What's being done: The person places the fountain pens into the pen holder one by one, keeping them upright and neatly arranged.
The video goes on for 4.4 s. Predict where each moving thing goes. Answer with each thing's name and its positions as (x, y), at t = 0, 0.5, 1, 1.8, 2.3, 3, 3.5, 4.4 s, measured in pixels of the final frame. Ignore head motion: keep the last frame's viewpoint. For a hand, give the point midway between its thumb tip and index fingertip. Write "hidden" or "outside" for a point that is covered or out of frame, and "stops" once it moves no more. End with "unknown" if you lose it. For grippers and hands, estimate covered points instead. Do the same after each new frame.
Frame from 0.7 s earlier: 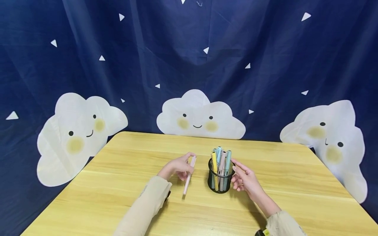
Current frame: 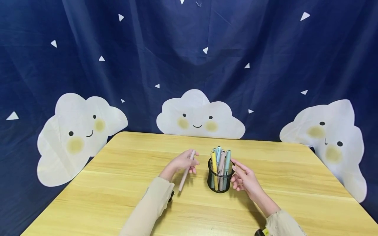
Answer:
pale pink fountain pen: (187, 170) (189, 164) (190, 162) (198, 162) (206, 158) (215, 154) (216, 165) (219, 171)
left hand: (198, 160) (199, 155) (199, 155) (199, 143) (205, 139) (213, 136) (217, 146) (218, 155)

